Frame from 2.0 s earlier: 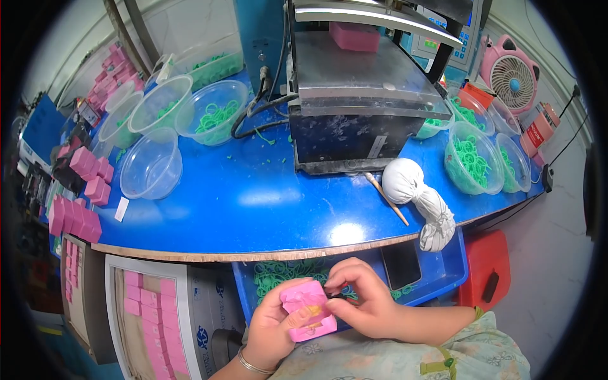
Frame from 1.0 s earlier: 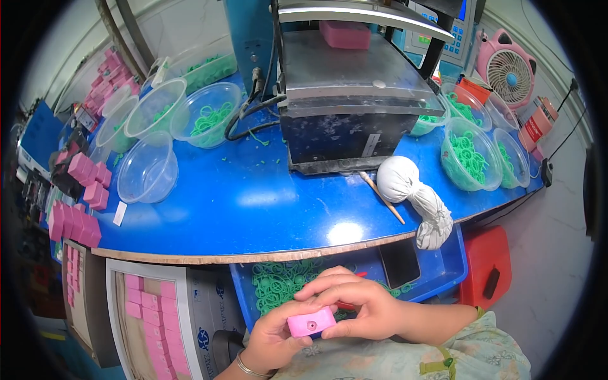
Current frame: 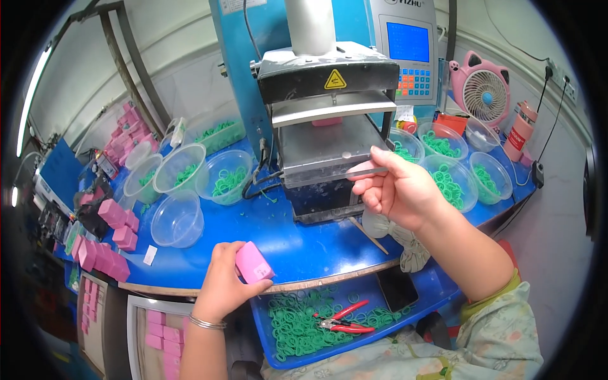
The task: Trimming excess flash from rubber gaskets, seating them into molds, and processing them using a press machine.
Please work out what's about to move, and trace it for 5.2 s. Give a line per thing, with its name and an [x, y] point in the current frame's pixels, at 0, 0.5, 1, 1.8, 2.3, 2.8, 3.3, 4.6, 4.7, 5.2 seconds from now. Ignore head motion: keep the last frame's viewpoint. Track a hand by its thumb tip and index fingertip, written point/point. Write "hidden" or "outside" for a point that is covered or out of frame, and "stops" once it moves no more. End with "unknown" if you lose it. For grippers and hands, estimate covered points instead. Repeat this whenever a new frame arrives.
pink rubber mold: [254, 263] [231, 280] [261, 283] [300, 285] [344, 158] [326, 120] hidden hidden hidden hidden
pink rubber mold: [327, 122] [343, 219] [232, 250] [234, 249] [227, 257] [227, 257] [224, 256] [176, 307] [149, 326] outside
clear acrylic plate: [331, 149] [339, 262] [300, 314] [309, 307] [357, 222] [327, 153] [323, 164] [333, 145] stops
left hand: [269, 286]/[245, 244] [247, 307]/[209, 250] [250, 274]/[214, 234] [311, 322]/[279, 286] [244, 264]/[211, 240] [244, 265]/[212, 241] [239, 263]/[198, 234] [189, 317]/[153, 293] [161, 334]/[130, 315] outside
right hand: [382, 143]/[356, 173] [392, 289]/[346, 262] [342, 345]/[310, 327] [345, 341]/[319, 325] [414, 244]/[357, 222] [376, 158]/[357, 173] [365, 158]/[355, 184] [377, 133]/[388, 168] stops

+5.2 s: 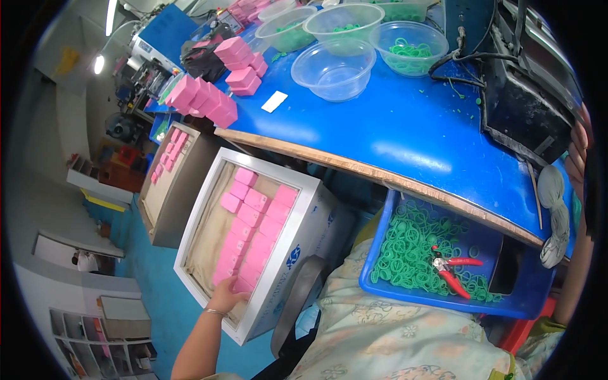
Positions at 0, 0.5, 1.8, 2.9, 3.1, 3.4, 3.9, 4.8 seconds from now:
pink rubber mold: [256, 200] [250, 205] [434, 282] [440, 280] [438, 278] [429, 274] [434, 276] [438, 273]
pink insert with yellow plug: hidden hidden hidden [447, 277] [449, 279] [493, 202] [486, 190] [491, 190]
left hand: [249, 298]/[235, 278] [258, 215]/[241, 202] [442, 330]/[449, 271] [440, 292]/[421, 266] [429, 281]/[415, 260] [415, 272]/[405, 254] [424, 274]/[411, 256] [445, 311]/[450, 244]

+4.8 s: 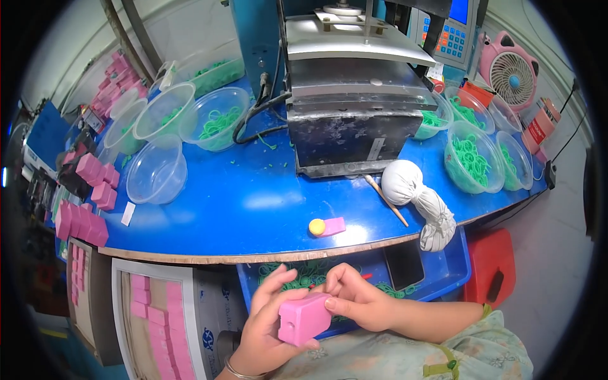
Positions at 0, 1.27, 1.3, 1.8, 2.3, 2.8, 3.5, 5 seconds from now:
pink rubber mold: [304, 318] [312, 305] [312, 305] [316, 310] [279, 312] [271, 325] [278, 322] [290, 346]
green molded ring: hidden hidden hidden hidden [263, 309] [273, 326] [285, 322] [282, 314]
red-handled cutters: [365, 277] [365, 277] [365, 277] [365, 277] [365, 277] [365, 277] [365, 277] [342, 292]
left hand: [330, 346]/[302, 291] [316, 319]/[278, 268] [316, 319]/[279, 268] [308, 328]/[287, 277] [228, 322]/[264, 277] [227, 294]/[258, 288] [232, 292]/[263, 287] [287, 329]/[280, 319]
right hand: [328, 303]/[321, 293] [327, 322]/[312, 305] [327, 322]/[312, 306] [350, 291]/[315, 292] [323, 318]/[315, 320] [311, 345]/[318, 321] [311, 310]/[315, 293] [348, 310]/[356, 299]

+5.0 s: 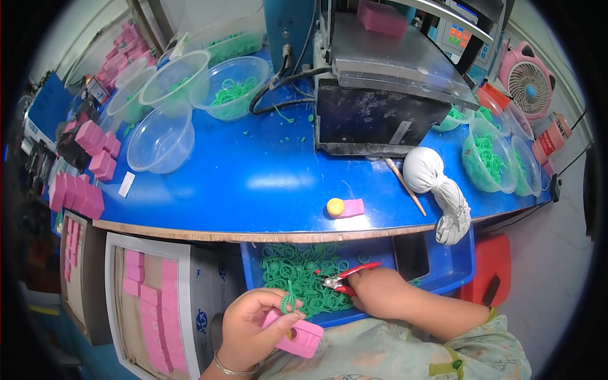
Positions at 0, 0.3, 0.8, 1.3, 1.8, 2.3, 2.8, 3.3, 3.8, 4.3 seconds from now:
pink rubber mold: [295, 335] [290, 346] [292, 347] [289, 346] [303, 352] [305, 339] [297, 303] [309, 298] [308, 320] [314, 309]
pink insert with yellow plug: [344, 208] [344, 208] [344, 208] [344, 208] [344, 208] [344, 208] [344, 208] [344, 208] [339, 210] [320, 306]
green molded ring: [289, 300] [282, 302] [287, 302] [285, 303] [307, 313] [309, 318] [516, 184] [509, 119] hidden hidden
red-handled cutters: [346, 280] [340, 285] [335, 293] [338, 278] [362, 265] stops
left hand: [292, 317]/[286, 305] [278, 312]/[280, 304] [278, 309]/[284, 306] [277, 308]/[283, 306] [298, 320]/[302, 314] [307, 323]/[307, 310] [263, 279]/[307, 285] [315, 325]/[320, 293] [308, 315]/[300, 290] [301, 310]/[300, 295]
right hand: [352, 299]/[360, 288] [355, 291]/[364, 289] [352, 307]/[364, 311] [344, 291]/[358, 288] [326, 316]/[327, 300] [323, 323]/[329, 310] [516, 191]/[519, 190] [518, 122]/[519, 125] [353, 228]/[356, 209] [348, 313]/[332, 300]

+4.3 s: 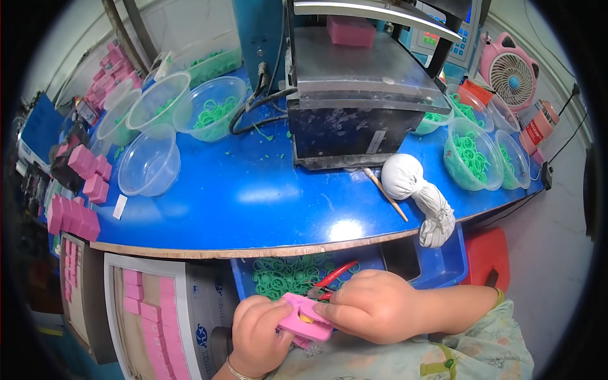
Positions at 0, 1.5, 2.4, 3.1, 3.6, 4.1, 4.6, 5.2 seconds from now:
pink rubber mold: [304, 319] [320, 323] [317, 318] [311, 327] [311, 320] [318, 317] [317, 313] [318, 320]
pink insert with yellow plug: [308, 316] hidden hidden hidden hidden [321, 313] [316, 307] [316, 319]
left hand: [293, 320]/[289, 306] [321, 321]/[312, 302] [307, 326]/[309, 325] [317, 325]/[312, 306] [311, 316]/[304, 295] [327, 323]/[317, 297] [321, 312]/[312, 291] [309, 312]/[310, 293]
right hand: [337, 321]/[320, 310] [314, 299]/[319, 295] [328, 317]/[319, 298] [324, 323]/[321, 303] [323, 323]/[318, 301] [324, 306]/[320, 298] [330, 313]/[324, 308] [327, 328]/[325, 321]

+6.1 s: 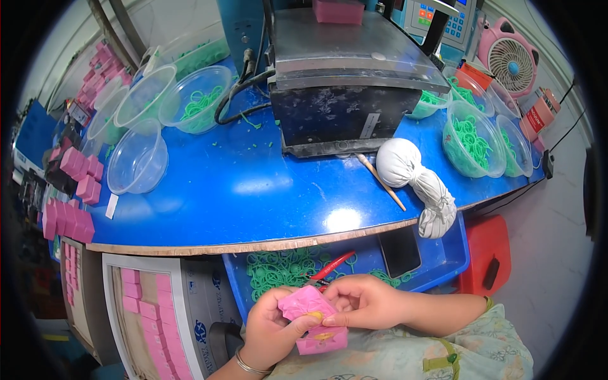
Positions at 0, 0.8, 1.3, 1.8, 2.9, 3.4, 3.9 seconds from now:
pink rubber mold: [313, 319] [319, 318] [322, 314] [324, 315] [311, 318] [301, 293] [218, 219]
left hand: [317, 318]/[302, 299] [315, 314]/[315, 297] [320, 317]/[320, 288] [324, 319]/[323, 294] [311, 335]/[314, 298] [312, 315]/[289, 263] [237, 252]/[211, 194]
right hand: [326, 322]/[319, 312] [324, 310]/[322, 292] [323, 300]/[321, 282] [321, 299]/[317, 284] [325, 328]/[312, 299] [313, 297]/[316, 268] [426, 69]/[389, 98]

